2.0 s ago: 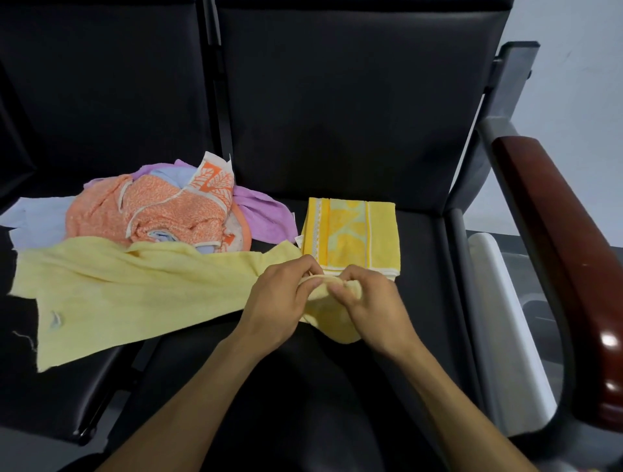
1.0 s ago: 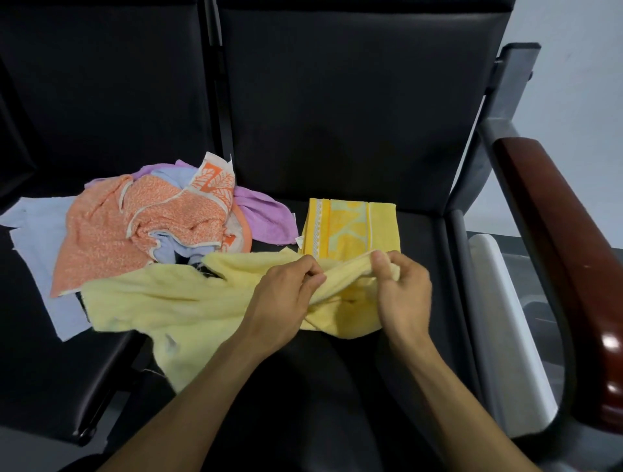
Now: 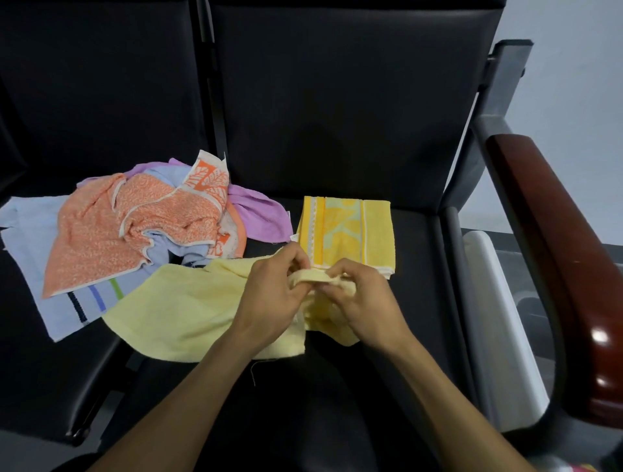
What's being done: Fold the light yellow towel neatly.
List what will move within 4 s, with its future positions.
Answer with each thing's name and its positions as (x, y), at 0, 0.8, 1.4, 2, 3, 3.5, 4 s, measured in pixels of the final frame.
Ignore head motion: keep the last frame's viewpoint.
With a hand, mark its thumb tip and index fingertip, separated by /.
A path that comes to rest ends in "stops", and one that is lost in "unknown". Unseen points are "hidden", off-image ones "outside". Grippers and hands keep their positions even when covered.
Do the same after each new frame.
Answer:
light yellow towel: (219, 309) (227, 302) (228, 308) (248, 295) (229, 307) stops
left hand: (313, 277)/(310, 273) (311, 280)/(319, 284) (317, 271)/(312, 268) (320, 322)/(315, 314) (317, 267)/(314, 274) (315, 269)/(313, 268) (328, 269)/(326, 268)
right hand: (317, 283)/(320, 279) (318, 289)/(330, 262) (328, 269)/(329, 285) (335, 263)/(333, 271) (336, 273)/(329, 263) (321, 272)/(330, 282) (324, 269)/(333, 281)

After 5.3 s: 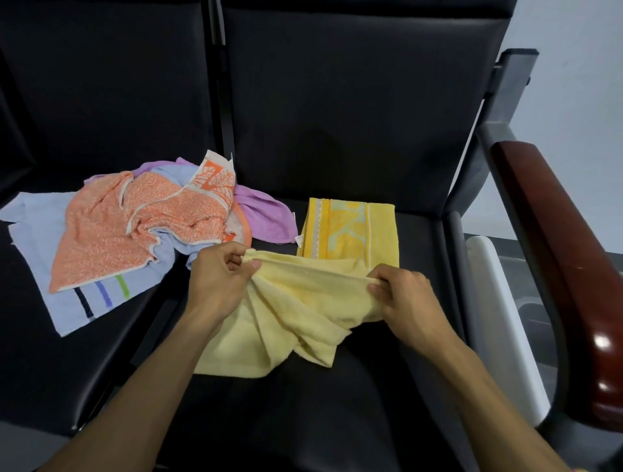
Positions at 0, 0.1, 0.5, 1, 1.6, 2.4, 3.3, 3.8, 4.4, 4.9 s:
light yellow towel: (287, 309) (286, 310) (284, 307) (286, 307) (288, 307) (272, 301) (320, 375) (309, 402) outside (322, 402)
left hand: (258, 261)/(253, 253) (254, 260)/(248, 253) (239, 259)/(234, 254) (220, 259)/(214, 253) (210, 256)/(201, 245) (187, 240)/(190, 240) outside outside outside/(12, 193) (201, 260)/(203, 267)
right hand: (368, 281)/(372, 293) (364, 284)/(388, 301) (382, 284)/(415, 307) (398, 289)/(430, 304) (426, 296)/(421, 299) (426, 294)/(429, 295) outside unknown

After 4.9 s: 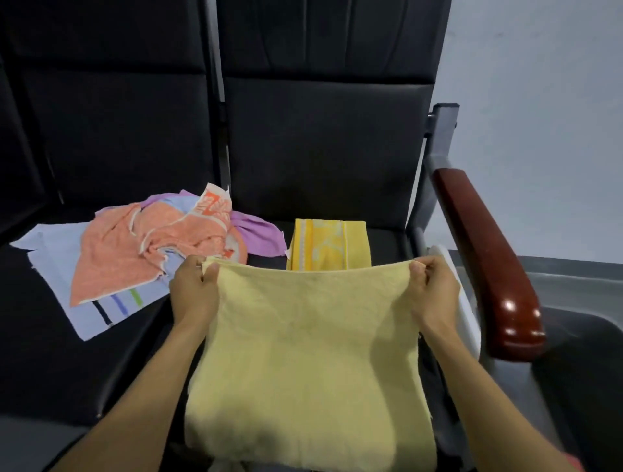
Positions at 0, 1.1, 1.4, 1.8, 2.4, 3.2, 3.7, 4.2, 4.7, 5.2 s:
light yellow towel: (311, 370) (311, 377) (309, 378) (308, 387) (302, 384) (295, 378) (289, 369) (287, 372) (286, 372) (311, 259)
left hand: (211, 265)/(212, 271) (313, 291)/(306, 294) (322, 292)/(307, 293) (308, 308)/(298, 303) (299, 307)/(292, 299) (264, 296)/(261, 290) (261, 286)/(259, 279) (261, 283)/(259, 277) (263, 259)/(265, 260) (230, 152)/(227, 153)
right hand: (419, 264)/(413, 269) (318, 288)/(319, 285) (318, 296)/(312, 288) (321, 305)/(313, 286) (308, 312)/(326, 309) (347, 300)/(343, 308) (335, 294)/(339, 297) (336, 292)/(342, 293) (356, 268)/(364, 268) (373, 155)/(394, 170)

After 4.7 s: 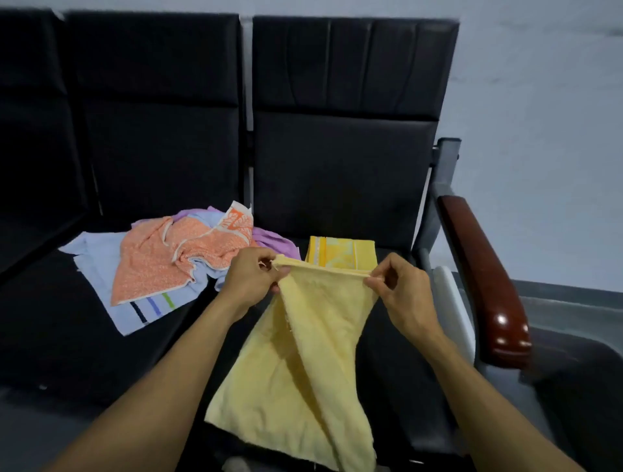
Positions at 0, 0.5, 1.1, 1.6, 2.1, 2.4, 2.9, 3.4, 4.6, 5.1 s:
light yellow towel: (304, 365) (336, 276) (342, 367) (335, 428) (335, 368) (334, 348) (324, 343) (325, 341) (330, 344) (327, 352)
left hand: (287, 268)/(289, 268) (274, 180)/(271, 181) (255, 149)/(257, 167) (288, 238)/(288, 248) (300, 287)/(295, 299) (305, 276)/(304, 290) (299, 320)/(291, 304) (289, 345)/(308, 307) (324, 333)/(308, 307) (304, 333)/(294, 315)
right hand: (366, 279)/(373, 278) (383, 187)/(399, 198) (445, 144)/(443, 169) (420, 233)/(418, 244) (370, 286)/(377, 299) (370, 281)/(374, 294) (353, 334)/(359, 315) (355, 351)/(352, 303) (330, 344)/(345, 315) (353, 330)/(360, 317)

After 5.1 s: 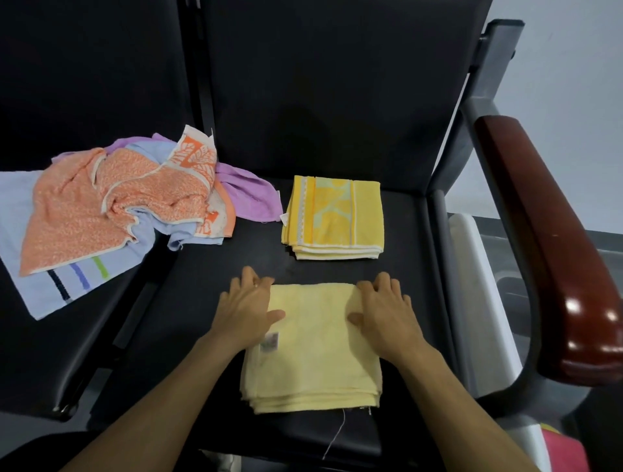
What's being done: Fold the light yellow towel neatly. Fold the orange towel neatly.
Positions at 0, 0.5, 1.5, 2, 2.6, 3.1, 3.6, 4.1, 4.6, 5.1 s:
light yellow towel: (313, 343) (311, 336) (335, 198) (332, 204) stops
orange patterned towel: (127, 193) (127, 193) (127, 193) (127, 193) (135, 191) (133, 188) (98, 199) (120, 194) (291, 223) (306, 310)
left hand: (284, 308)/(273, 283) (293, 303)/(286, 269) (320, 205)/(315, 186) (303, 207)/(299, 179) (144, 219)/(143, 204) (127, 216)/(125, 211) (145, 172)/(154, 168) (155, 137)/(157, 138) (203, 36)/(207, 53) (319, 235)/(319, 244)
right hand: (348, 306)/(358, 287) (353, 310)/(353, 284) (348, 204)/(354, 186) (327, 197)/(327, 175) (184, 215)/(184, 205) (178, 206)/(181, 197) (148, 199)/(141, 168) (203, 113)/(172, 105) (299, 59)/(273, 53) (355, 247)/(343, 239)

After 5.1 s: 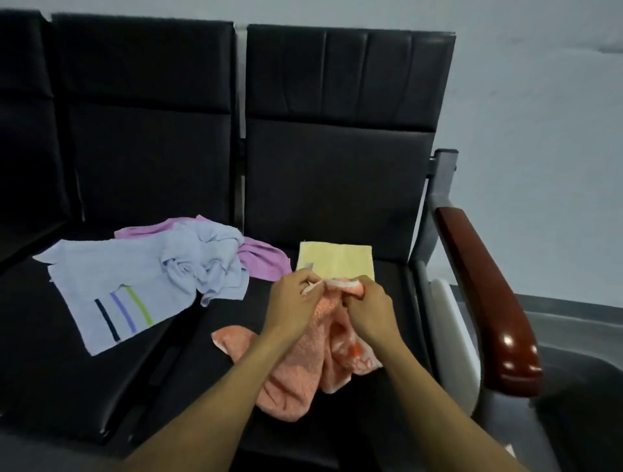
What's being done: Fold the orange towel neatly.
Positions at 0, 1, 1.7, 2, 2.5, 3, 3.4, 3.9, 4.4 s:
orange patterned towel: (311, 355) (298, 355) (300, 362) (308, 343) (302, 357) stops
left hand: (324, 282)/(324, 289) (312, 307)/(306, 311) (321, 309)/(317, 312) (291, 316)/(282, 321) (313, 302)/(308, 308) (318, 303)/(323, 297) (314, 301)/(316, 276) (319, 310)/(326, 289) (319, 305)/(326, 282)
right hand: (349, 293)/(341, 287) (329, 302)/(328, 311) (310, 318)/(310, 305) (359, 275)/(357, 291) (320, 302)/(324, 310) (315, 307)/(318, 293) (324, 300)/(324, 306) (328, 305)/(325, 309) (321, 312)/(326, 309)

